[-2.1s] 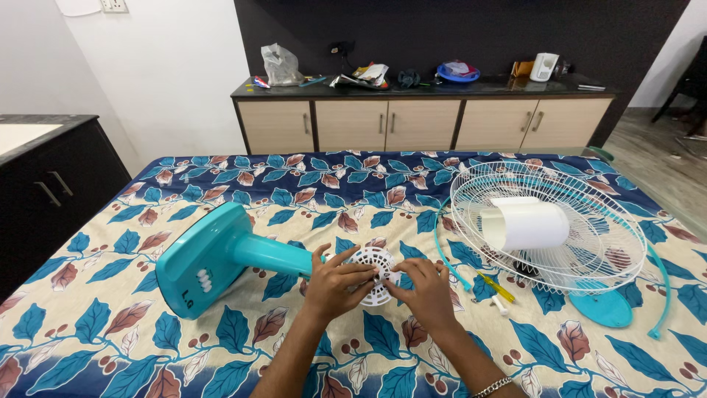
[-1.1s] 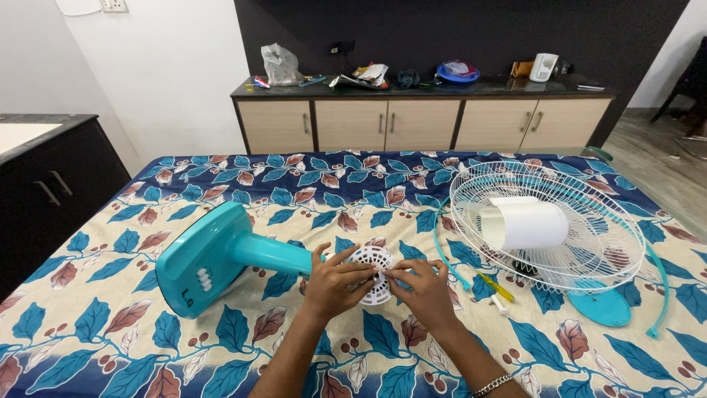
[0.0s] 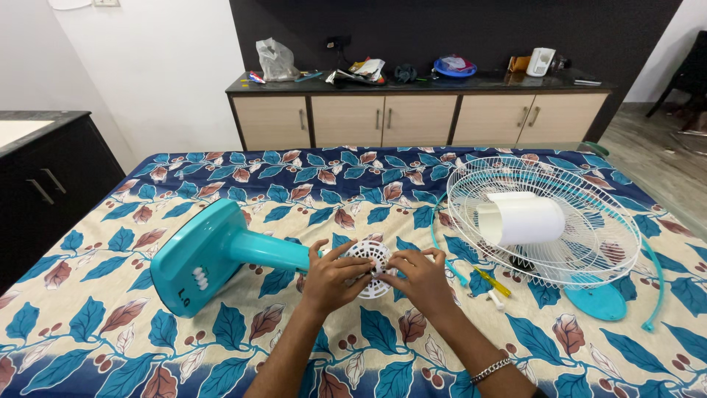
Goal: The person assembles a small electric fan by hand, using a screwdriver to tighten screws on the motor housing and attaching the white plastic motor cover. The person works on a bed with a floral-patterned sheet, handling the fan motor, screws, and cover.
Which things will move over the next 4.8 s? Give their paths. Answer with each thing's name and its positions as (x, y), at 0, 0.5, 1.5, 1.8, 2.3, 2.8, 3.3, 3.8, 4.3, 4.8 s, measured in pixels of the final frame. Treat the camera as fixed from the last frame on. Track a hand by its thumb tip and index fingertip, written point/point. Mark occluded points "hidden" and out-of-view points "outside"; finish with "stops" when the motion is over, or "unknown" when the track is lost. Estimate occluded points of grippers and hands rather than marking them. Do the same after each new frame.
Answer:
yellow-handled screwdriver: (492, 283) (492, 283) (486, 265) (427, 240) (406, 264) (408, 267) (411, 267) (408, 267) (397, 263) (391, 265)
right hand: (384, 279)/(386, 269) (390, 281)/(389, 272) (501, 264)/(500, 254) (438, 238)/(441, 229) (412, 270)/(413, 259) (403, 266)/(416, 259) (404, 265)/(417, 258) (399, 265)/(412, 259) (402, 271)/(399, 251) (385, 283)/(383, 265)

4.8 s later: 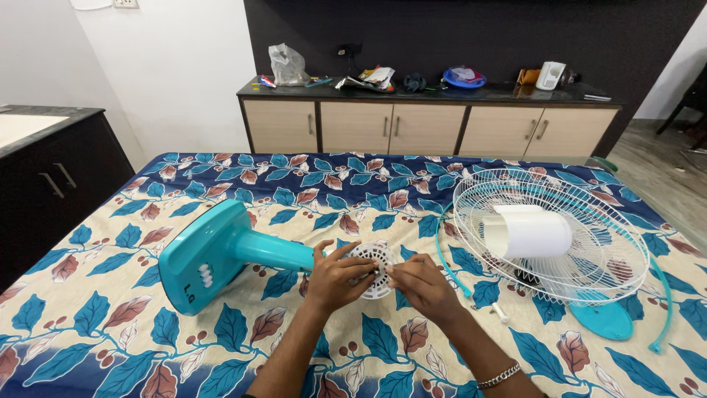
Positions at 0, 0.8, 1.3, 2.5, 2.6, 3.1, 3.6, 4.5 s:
right hand: (388, 288)/(387, 271) (393, 289)/(391, 272) (396, 290)/(395, 274) (396, 285)/(390, 269) (394, 286)/(391, 269) (393, 286)/(391, 272) (393, 289)/(388, 277) (401, 279)/(392, 263)

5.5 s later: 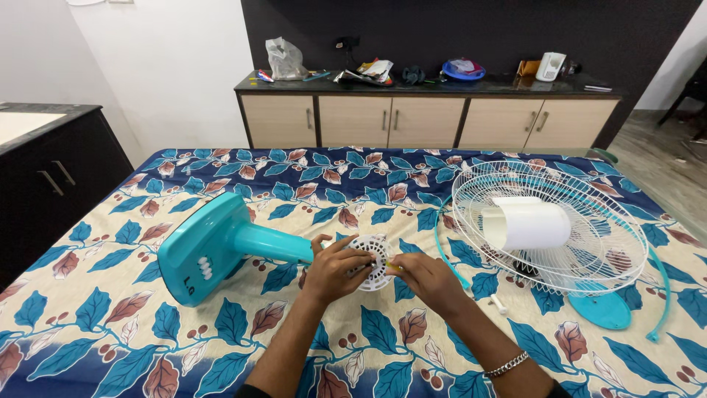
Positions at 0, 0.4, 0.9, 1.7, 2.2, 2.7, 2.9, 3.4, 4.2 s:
yellow-handled screwdriver: (394, 265) (394, 264) (394, 261) (391, 262) (421, 252) (397, 273) stops
left hand: (369, 268)/(372, 261) (371, 270)/(372, 262) (369, 269)/(371, 262) (368, 267)/(371, 259) (368, 269)/(371, 261) (369, 267)/(370, 259) (370, 273)/(371, 260) (350, 287)/(348, 241) (350, 291)/(348, 241)
right hand: (391, 274)/(396, 261) (391, 278)/(381, 265) (393, 271)/(402, 255) (394, 272)/(396, 256) (431, 241)/(425, 232) (371, 294)/(391, 236) stops

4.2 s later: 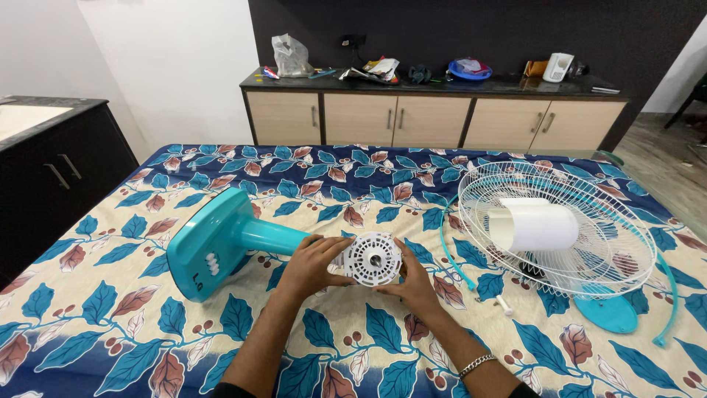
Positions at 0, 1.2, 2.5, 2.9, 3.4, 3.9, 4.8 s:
teal fan body with white motor housing: (273, 238) (262, 253) stops
yellow-handled screwdriver: (402, 272) (406, 270) (407, 273) (410, 269) (423, 277) (427, 287) (427, 287)
small metal screw: (477, 300) (477, 300) (477, 300) (477, 300) (477, 300) (480, 299) (449, 273)
left hand: (353, 288)/(352, 239) (337, 287)/(331, 234) (377, 273)/(380, 265) (375, 273)/(378, 267) (373, 272)/(373, 267) (376, 267)/(375, 262) (376, 269)/(377, 262)
right hand: (375, 293)/(394, 239) (378, 297)/(394, 242) (375, 299)/(389, 244) (387, 285)/(400, 240) (420, 286)/(416, 265) (477, 301)/(482, 292) (448, 274)/(449, 266)

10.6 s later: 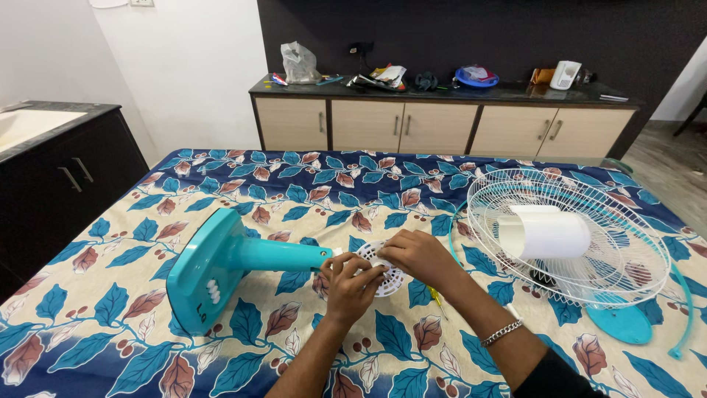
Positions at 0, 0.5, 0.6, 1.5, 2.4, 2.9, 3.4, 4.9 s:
yellow-handled screwdriver: (434, 295) (434, 295) (434, 295) (434, 295) (416, 308) (433, 243) (409, 260) (400, 263)
right hand: (385, 263)/(381, 254) (386, 262)/(381, 255) (381, 263)/(384, 255) (421, 277)/(432, 266) (420, 318)/(415, 304) (426, 245)/(428, 236) (396, 265)/(409, 252) (388, 270)/(389, 256)

